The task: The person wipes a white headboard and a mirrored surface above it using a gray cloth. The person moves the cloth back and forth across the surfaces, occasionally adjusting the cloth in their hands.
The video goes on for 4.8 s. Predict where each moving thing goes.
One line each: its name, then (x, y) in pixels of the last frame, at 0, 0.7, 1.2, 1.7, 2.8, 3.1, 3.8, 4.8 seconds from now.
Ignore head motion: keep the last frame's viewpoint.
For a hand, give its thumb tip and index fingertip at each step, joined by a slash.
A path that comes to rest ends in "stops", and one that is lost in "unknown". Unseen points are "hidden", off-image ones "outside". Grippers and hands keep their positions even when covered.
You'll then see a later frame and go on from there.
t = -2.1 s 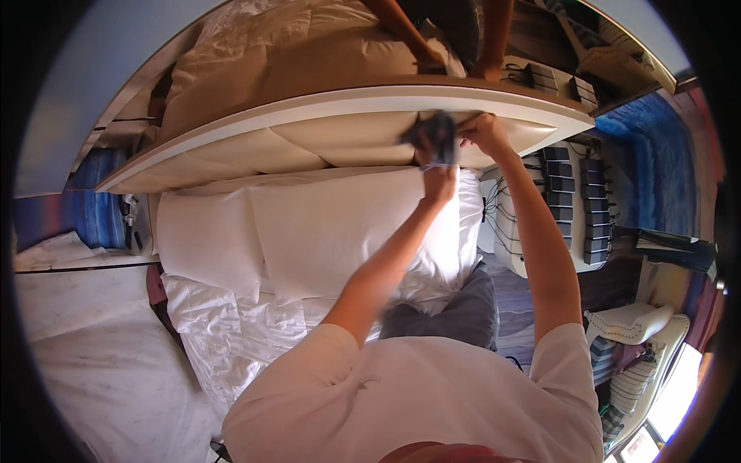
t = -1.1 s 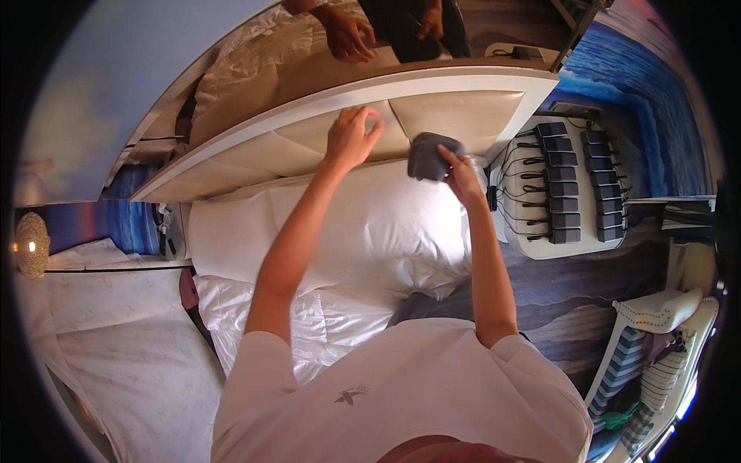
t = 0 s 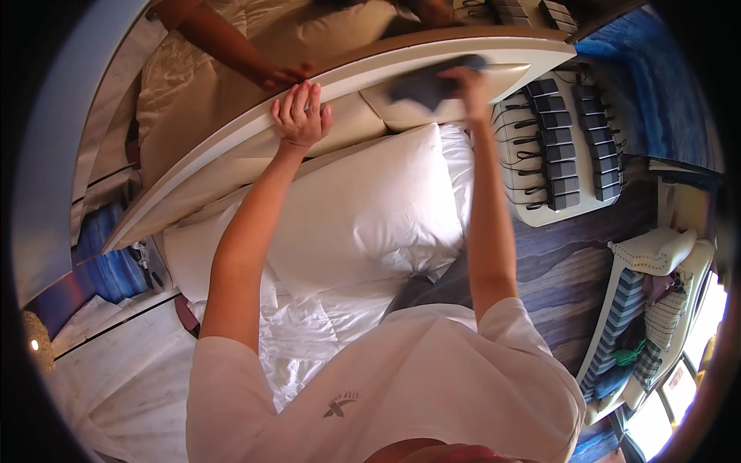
gray cloth: (431, 83) (506, 72) (494, 79) (380, 102) (488, 97) (379, 111) (462, 98) (438, 102)
left hand: (327, 105)/(317, 82) (332, 98)/(324, 74) (327, 106)/(314, 84) (321, 97)/(304, 79) (344, 93)/(314, 79) (345, 92)/(315, 78) (342, 94)/(315, 79) (332, 98)/(298, 87)
right hand: (456, 71)/(439, 70) (516, 68)/(510, 75) (504, 73)/(500, 72) (387, 106)/(388, 101) (488, 96)/(489, 89) (390, 116)/(390, 113) (463, 95)/(465, 94) (440, 110)/(441, 106)

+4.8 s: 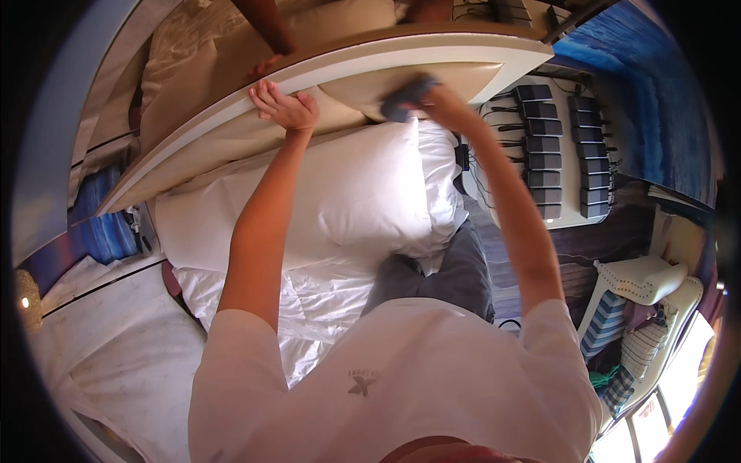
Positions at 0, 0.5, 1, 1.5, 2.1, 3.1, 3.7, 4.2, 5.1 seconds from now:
gray cloth: (406, 97) (425, 87) (445, 96) (502, 68) (488, 91) (488, 92) (487, 89) (490, 81) (400, 94)
left hand: (301, 90)/(268, 80) (306, 91)/(275, 79) (305, 91)/(282, 76) (302, 89)/(272, 77) (389, 102)/(379, 84) (449, 94)/(434, 104) (450, 109)/(427, 109) (453, 107)/(436, 101) (360, 202)/(360, 193)
right hand: (406, 105)/(411, 101) (433, 83)/(427, 84) (445, 94)/(446, 91) (510, 62)/(503, 70) (490, 86)/(492, 77) (488, 87)/(492, 84) (488, 86)/(495, 90) (492, 80)/(496, 76) (393, 94)/(407, 89)

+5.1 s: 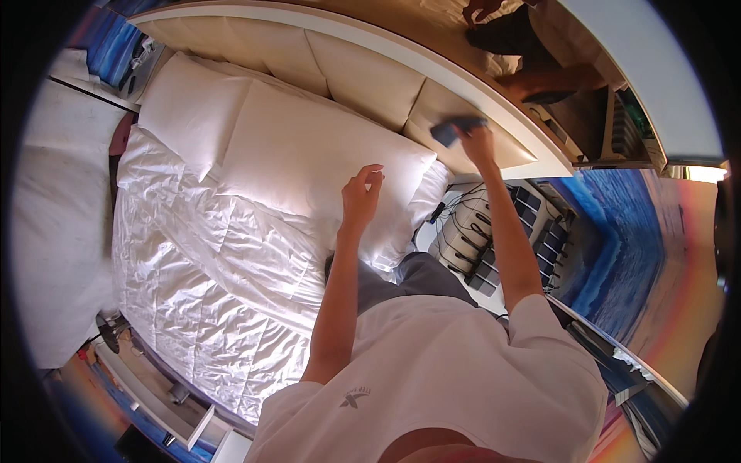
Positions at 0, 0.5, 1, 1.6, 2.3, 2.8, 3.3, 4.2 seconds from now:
gray cloth: (454, 130) (317, 39) (472, 126) (508, 161) (508, 171) (333, 217) (338, 275) (337, 333)
left hand: (378, 175)/(380, 169) (354, 168)/(356, 162) (324, 157)/(330, 153) (373, 181)/(377, 178) (395, 190)/(399, 183) (302, 222)/(318, 201) (321, 286)/(322, 270) (322, 341)/(320, 329)
right hand: (451, 127)/(460, 131) (312, 42)/(330, 46) (471, 124)/(478, 127) (505, 157)/(512, 166) (511, 168)/(511, 167) (352, 217)/(358, 214) (424, 275)/(432, 269) outside

